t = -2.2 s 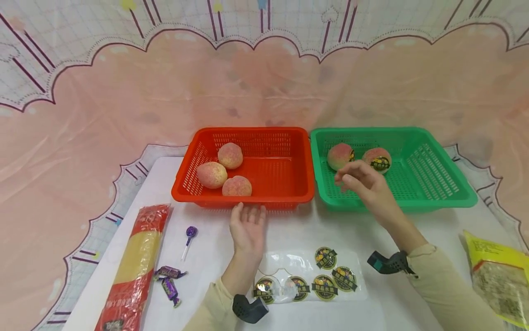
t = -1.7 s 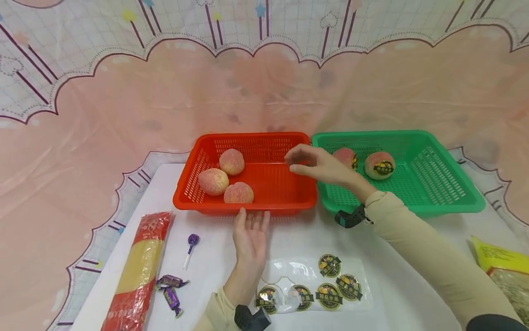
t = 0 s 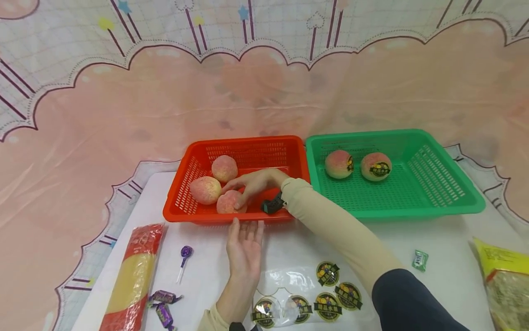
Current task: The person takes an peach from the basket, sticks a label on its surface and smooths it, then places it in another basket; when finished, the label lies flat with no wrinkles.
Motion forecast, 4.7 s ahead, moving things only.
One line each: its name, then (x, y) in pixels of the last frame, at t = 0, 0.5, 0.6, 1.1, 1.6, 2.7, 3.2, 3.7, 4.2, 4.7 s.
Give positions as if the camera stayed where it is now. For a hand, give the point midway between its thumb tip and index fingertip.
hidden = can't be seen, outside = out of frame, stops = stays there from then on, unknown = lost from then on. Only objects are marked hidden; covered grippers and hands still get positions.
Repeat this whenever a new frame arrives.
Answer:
pink peach: (231, 203) (231, 203) (233, 201) (242, 190) (277, 197) (303, 252) (304, 251) stops
left hand: (232, 215) (232, 215) (232, 215) (231, 215) (231, 214) (233, 215) (233, 215) (236, 217) (270, 231) (303, 252)
right hand: (223, 201) (223, 200) (224, 197) (234, 184) (274, 190) (298, 244) (303, 243) (317, 261) (326, 261) (320, 260)

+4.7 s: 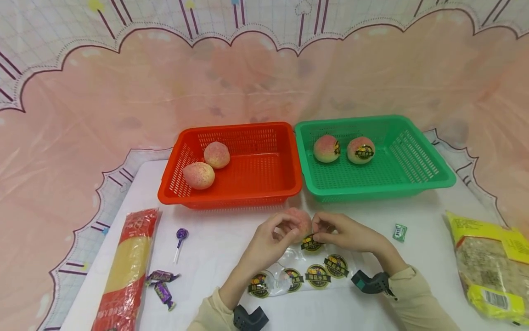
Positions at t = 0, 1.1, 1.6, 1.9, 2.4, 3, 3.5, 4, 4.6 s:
round black and gold label: (312, 242) (298, 231) (297, 231) (298, 231) (296, 230) stops
left hand: (294, 229) (285, 223) (284, 225) (284, 227) (280, 229) (285, 218) (284, 222) (290, 222) (290, 225)
right hand: (310, 236) (295, 222) (297, 222) (297, 222) (299, 228) (293, 216) (290, 222) (294, 224) (296, 219)

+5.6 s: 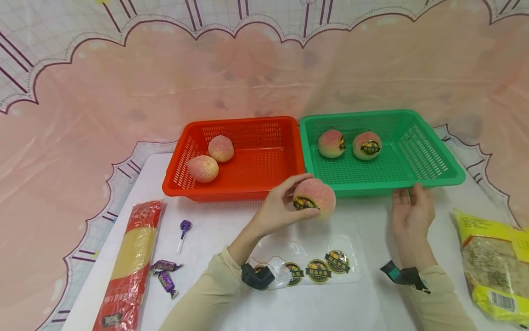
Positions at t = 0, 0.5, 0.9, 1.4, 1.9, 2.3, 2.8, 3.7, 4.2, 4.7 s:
pink peach: (315, 199) (329, 150) (344, 154) (339, 160) (337, 163) (337, 165) stops
round black and gold label: (306, 203) (324, 153) (342, 153) (340, 159) (339, 162) (339, 164) (341, 168) stops
left hand: (310, 193) (323, 142) (340, 144) (334, 150) (332, 156) (334, 161) (330, 158) (336, 141) (323, 143) (292, 175)

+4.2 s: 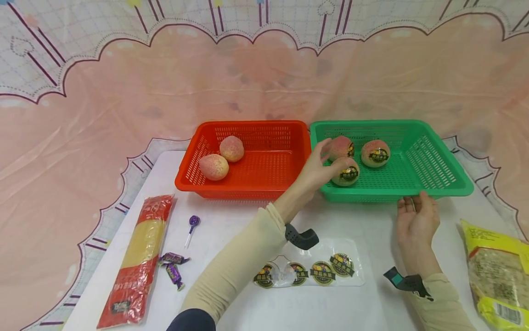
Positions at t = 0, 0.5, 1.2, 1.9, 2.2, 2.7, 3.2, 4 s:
left hand: (334, 147) (303, 176) (245, 199) (236, 189) stops
right hand: (417, 191) (415, 192) (446, 193) (362, 169) (319, 152) (265, 129) (243, 131) (228, 146)

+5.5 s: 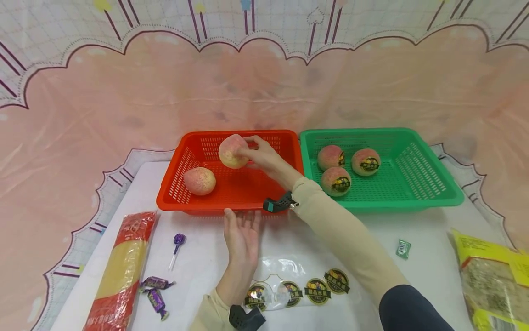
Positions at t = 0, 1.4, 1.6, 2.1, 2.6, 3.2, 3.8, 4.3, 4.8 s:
pink peach: (234, 152) (305, 226) (300, 239) (297, 239) stops
round black and gold label: (336, 280) (336, 280) (336, 280) (336, 280) (336, 280) (338, 281) (338, 271) (320, 259) (302, 246)
left hand: (224, 204) (226, 204) (226, 204) (231, 209) (247, 212) (263, 221) (266, 223) (292, 244) (290, 242)
right hand: (233, 146) (308, 222) (303, 234) (297, 235) (302, 235) (330, 270) (334, 265) (313, 257) (307, 253)

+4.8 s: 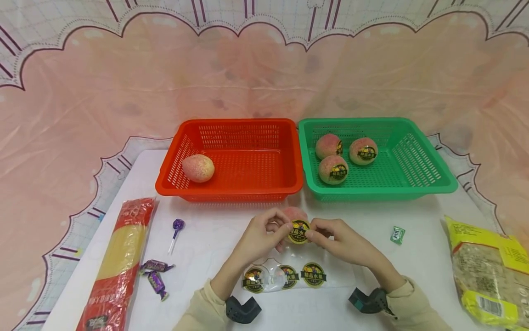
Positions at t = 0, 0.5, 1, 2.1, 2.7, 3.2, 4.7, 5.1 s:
left hand: (287, 228) (286, 228) (282, 223) (288, 223) (285, 219) (281, 220) (297, 221) (293, 220)
right hand: (304, 238) (298, 232) (300, 229) (293, 220) (292, 218) (293, 219) (408, 184) (407, 183)

